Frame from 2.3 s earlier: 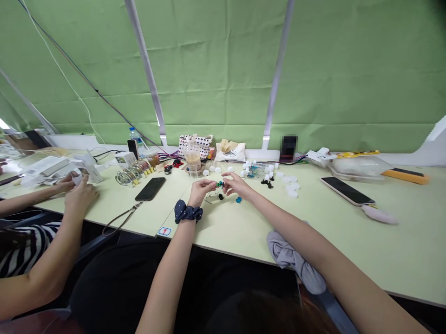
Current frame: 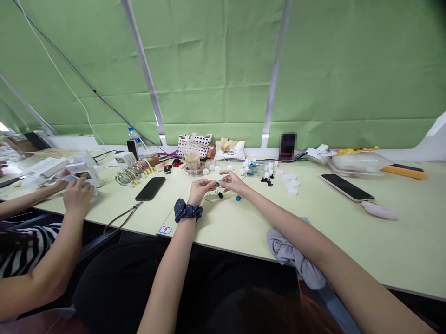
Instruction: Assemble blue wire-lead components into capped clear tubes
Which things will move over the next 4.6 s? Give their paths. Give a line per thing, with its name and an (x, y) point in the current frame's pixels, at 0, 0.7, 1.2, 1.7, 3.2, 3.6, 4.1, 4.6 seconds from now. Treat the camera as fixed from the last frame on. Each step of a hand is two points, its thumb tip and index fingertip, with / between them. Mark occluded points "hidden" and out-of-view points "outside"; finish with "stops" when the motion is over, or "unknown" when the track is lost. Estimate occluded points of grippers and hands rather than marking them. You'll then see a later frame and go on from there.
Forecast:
green wire-lead component: (217, 184) (217, 184) (220, 183) (220, 183) (221, 182) (220, 182) (222, 185) (223, 168)
left hand: (216, 183)/(216, 182) (217, 183)/(217, 183) (217, 183)/(217, 183) (217, 183)/(218, 183) (222, 187)/(219, 188) (222, 186)/(219, 185) (201, 181)/(192, 176) (212, 184)/(211, 177)
right hand: (219, 181)/(220, 175) (219, 181)/(220, 176) (220, 178)/(220, 178) (220, 179)/(220, 178) (216, 183)/(216, 174) (220, 177)/(219, 180) (228, 168)/(224, 175) (242, 153)/(233, 159)

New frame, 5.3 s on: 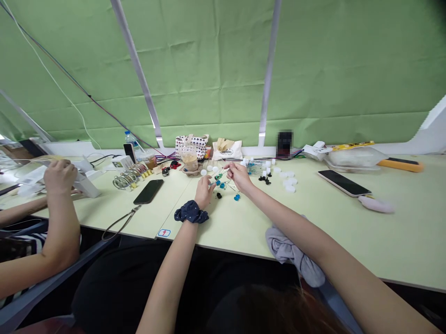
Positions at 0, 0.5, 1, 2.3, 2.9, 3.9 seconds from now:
green wire-lead component: (218, 176) (211, 179) (210, 182) (215, 182) (215, 186) (197, 183)
clear tube: (211, 183) (211, 179) (211, 179) (217, 181) (220, 186) (201, 174)
left hand: (215, 184)/(213, 178) (210, 183)/(207, 177) (209, 186)/(206, 182) (215, 186)/(214, 181) (218, 190)/(218, 183) (204, 182)/(198, 179)
right hand: (230, 159)/(226, 169) (233, 181)/(233, 182) (238, 188)/(238, 184) (227, 171)/(228, 170) (224, 185)/(226, 180) (241, 182)/(241, 181)

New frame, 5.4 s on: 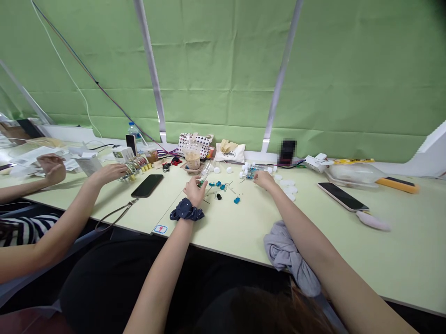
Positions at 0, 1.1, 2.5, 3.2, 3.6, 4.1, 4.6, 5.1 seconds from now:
white tube cap: hidden hidden hidden hidden hidden hidden (281, 180) (262, 182)

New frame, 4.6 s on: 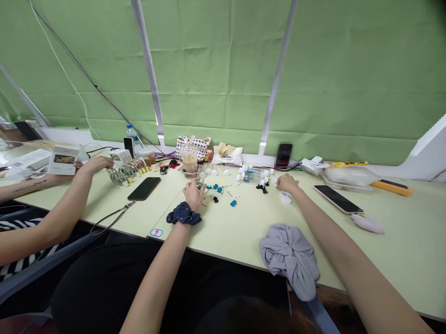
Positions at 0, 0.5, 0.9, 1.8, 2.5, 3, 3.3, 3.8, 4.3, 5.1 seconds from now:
green wire-lead component: (200, 186) (201, 187) (209, 188) (209, 190) (208, 194) (207, 194) (207, 195) (207, 195) (210, 193) hidden
clear tube: (201, 179) (204, 181) (218, 184) (214, 187) (213, 189) (212, 190) (212, 190) (212, 191) (216, 189) (256, 164)
white tube cap: (278, 183) (258, 185) (238, 181) (225, 175) (224, 180) (223, 181) (222, 181) (223, 182) (226, 179) (266, 163)
left hand: (204, 184)/(200, 181) (206, 185)/(202, 180) (214, 190)/(213, 184) (215, 191)/(212, 192) (213, 194)/(212, 195) (212, 195)/(210, 196) (212, 195)/(210, 196) (212, 196)/(211, 197) (217, 193)/(214, 190) (208, 190)/(205, 181)
right hand: (278, 186)/(278, 184) (257, 189)/(256, 185) (234, 188)/(233, 180) (216, 175)/(217, 176) (216, 180)/(220, 182) (215, 181)/(219, 183) (215, 182)/(218, 183) (215, 182)/(219, 184) (216, 180)/(220, 181) (260, 162)/(263, 163)

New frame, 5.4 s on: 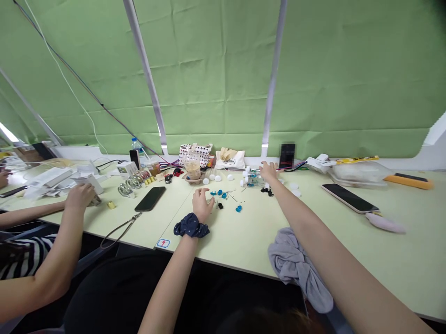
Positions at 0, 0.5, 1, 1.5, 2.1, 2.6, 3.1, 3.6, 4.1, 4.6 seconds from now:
blue wire-lead component: (224, 196) (224, 196) (224, 196) (224, 196) (222, 197) (210, 194) (195, 195) (201, 206) (213, 216) (216, 217)
black wire-lead component: (220, 206) (220, 206) (220, 206) (220, 206) (220, 206) (220, 206) (215, 204) (211, 203) (218, 206) (220, 207)
left hand: (212, 197)/(210, 190) (212, 198)/(210, 193) (207, 193)/(207, 192) (218, 202)/(217, 203) (212, 196)/(213, 198) (209, 190)/(212, 191) (196, 189)/(197, 191) (205, 210)/(204, 204) (218, 219)/(216, 213) (220, 221)/(218, 216)
right hand: (261, 166)/(262, 164) (225, 183)/(226, 180) (229, 187)/(223, 183) (230, 191)/(225, 190) (224, 198)/(224, 200) (210, 197)/(210, 196) (210, 207)/(209, 207) (212, 200)/(211, 201) (218, 201)/(222, 199) (218, 203)/(222, 201)

